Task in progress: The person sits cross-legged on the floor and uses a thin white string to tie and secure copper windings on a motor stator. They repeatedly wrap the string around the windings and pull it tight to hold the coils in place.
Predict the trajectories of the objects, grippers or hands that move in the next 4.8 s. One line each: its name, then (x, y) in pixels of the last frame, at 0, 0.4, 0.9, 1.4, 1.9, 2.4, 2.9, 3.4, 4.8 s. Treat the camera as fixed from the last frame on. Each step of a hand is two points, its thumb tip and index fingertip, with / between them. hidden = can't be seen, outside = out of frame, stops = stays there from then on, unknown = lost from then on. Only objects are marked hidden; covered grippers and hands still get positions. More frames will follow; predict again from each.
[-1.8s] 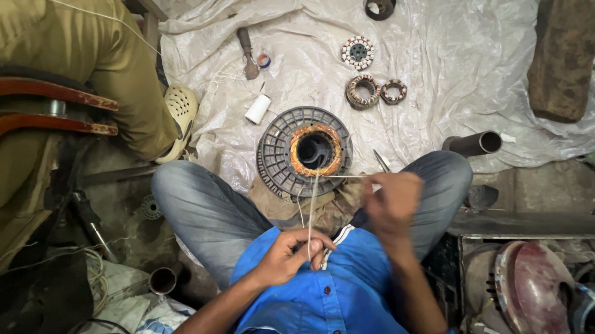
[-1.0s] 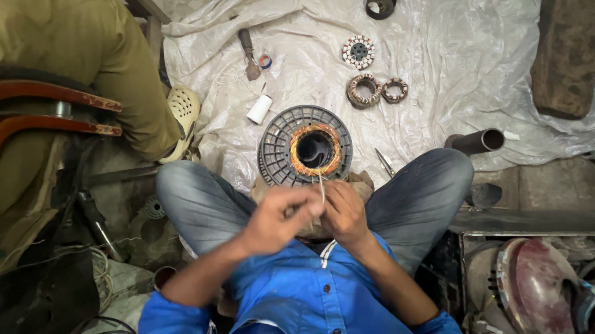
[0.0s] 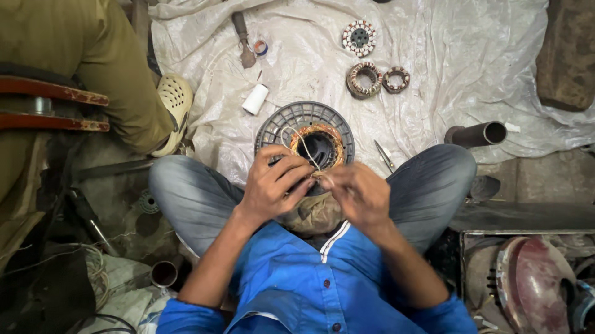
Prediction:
thin white string: (305, 153) (302, 147) (309, 152) (328, 196) (365, 211) (319, 205) (315, 194) (308, 192) (339, 228)
left hand: (311, 179)/(309, 169) (311, 178)/(310, 167) (312, 180)/(313, 168) (311, 178)/(311, 165) (312, 179)/(313, 167) (306, 181)/(312, 167) (313, 192)/(316, 169) (312, 192)/(314, 173) (322, 250)/(318, 240)
right hand: (323, 182)/(329, 181) (315, 153)/(321, 148) (327, 133)/(336, 128) (336, 230)/(342, 224) (404, 200)/(421, 184) (319, 229)/(321, 221) (320, 227)/(317, 230) (299, 231)/(306, 227) (378, 214)/(377, 209)

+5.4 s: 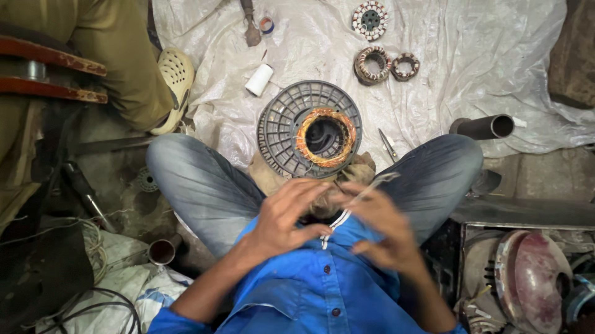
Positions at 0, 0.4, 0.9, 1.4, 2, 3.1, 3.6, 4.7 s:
large copper-wound motor stator: (326, 137) (326, 137) (326, 137) (326, 137) (326, 137) (326, 137) (326, 137) (317, 153)
thin white string: (358, 195) (365, 199) (347, 187) (320, 194) (329, 187) (338, 192) (341, 197) (302, 196)
left hand: (325, 226)/(319, 186) (305, 233)/(304, 228) (344, 220)/(341, 201) (328, 233)/(326, 226) (330, 204)/(333, 188) (329, 203)/(326, 200) (326, 193)/(311, 158) (303, 175)/(305, 169)
right hand: (350, 255)/(346, 202) (449, 177)/(440, 159) (337, 244)/(332, 198) (437, 173)/(444, 159) (346, 192)/(347, 186) (357, 196)/(364, 195) (368, 188)/(376, 186) (334, 182)/(344, 181)

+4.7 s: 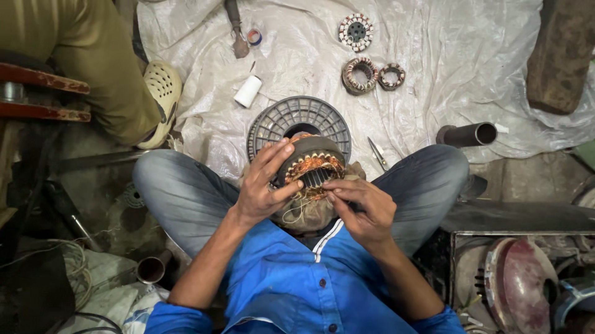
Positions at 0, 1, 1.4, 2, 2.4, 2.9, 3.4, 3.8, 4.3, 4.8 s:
large copper-wound motor stator: (312, 167) (310, 167) (310, 167) (306, 156) (307, 145) (311, 140) stops
thin white string: (297, 210) (294, 213) (294, 214) (296, 212) (301, 209) (301, 208) (297, 219) (371, 180) (323, 176) (342, 171)
left hand: (298, 188)/(301, 182) (298, 187)/(298, 184) (299, 188)/(298, 184) (298, 185)/(291, 156) (304, 189)/(307, 182) (316, 209)/(317, 205) (333, 265)/(333, 271) (305, 218)/(320, 220) (317, 229)/(323, 224) (310, 227)/(315, 219)
right hand: (329, 195)/(339, 193) (330, 194)/(339, 194) (330, 194)/(340, 193) (312, 182)/(311, 174) (311, 167)/(309, 156) (311, 261)/(301, 247) (334, 207)/(324, 201) (573, 208)/(570, 201) (336, 180)/(341, 174) (466, 172)/(491, 169)

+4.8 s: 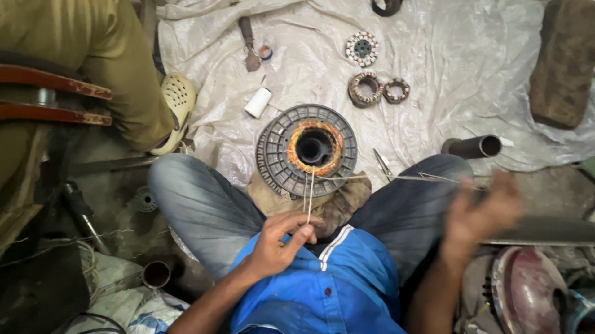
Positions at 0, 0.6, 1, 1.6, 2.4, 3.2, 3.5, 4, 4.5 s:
large copper-wound motor stator: (315, 148) (315, 148) (313, 150) (312, 149) (313, 149) (321, 158) stops
thin white string: (344, 178) (336, 207) (347, 217) (370, 194) (309, 205) (318, 208) (316, 201) stops
left hand: (312, 232)/(317, 224) (313, 220)/(311, 207) (310, 187)/(312, 175) (311, 225)/(322, 213) (309, 178)/(310, 165) (315, 185)/(315, 171) (311, 183)/(311, 171) stops
right hand: (466, 180)/(492, 177) (361, 245)/(361, 238) (422, 266)/(412, 268) (375, 205)/(379, 197) (307, 232)/(302, 219) (315, 253)/(318, 246) (313, 251)/(318, 244) stops

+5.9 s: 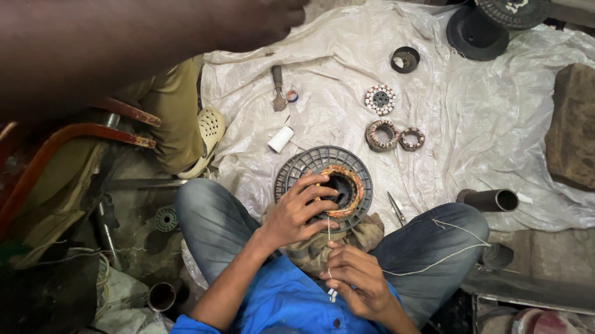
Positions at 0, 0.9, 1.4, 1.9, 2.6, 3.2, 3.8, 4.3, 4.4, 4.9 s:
thin white string: (329, 236) (331, 234) (345, 270) (361, 250) (383, 248) (394, 251) (378, 261) (379, 246) (375, 246) (359, 256)
left hand: (333, 225)/(332, 206) (331, 227)/(330, 205) (335, 251)/(333, 242) (334, 271)/(328, 260) (349, 280)/(348, 240) (307, 276)/(310, 263) (350, 291)/(348, 281) (337, 285)/(340, 275) (336, 288)/(335, 278) (343, 282)/(342, 264)
right hand: (325, 283)/(327, 276) (325, 285)/(328, 277) (338, 284)/(337, 275) (389, 241)/(387, 234) (359, 300)/(359, 255) (497, 235)/(491, 218) (416, 245)/(410, 230) (471, 233)/(469, 216) (482, 231)/(480, 213) (381, 278)/(379, 267)

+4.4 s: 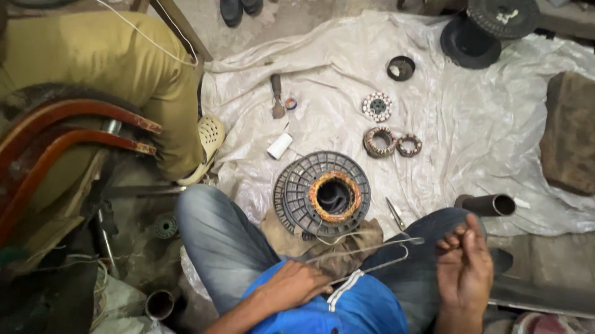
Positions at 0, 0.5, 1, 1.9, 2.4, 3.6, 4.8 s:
large copper-wound motor stator: (336, 196) (336, 196) (336, 196) (336, 196) (328, 198) (315, 218) (317, 199)
thin white string: (367, 250) (351, 260) (330, 242) (339, 250) (322, 256) (303, 242) (317, 253)
left hand: (330, 293)/(328, 283) (334, 286)/(333, 267) (356, 295)/(356, 272) (329, 256)/(327, 255) (324, 232)/(311, 167) (316, 247)/(300, 215) (323, 234)/(300, 178)
right hand: (472, 234)/(469, 217) (372, 281)/(370, 271) (366, 286)/(366, 278) (359, 264)/(362, 255) (371, 228)/(373, 224) (333, 242)/(341, 241) (321, 214)/(322, 210)

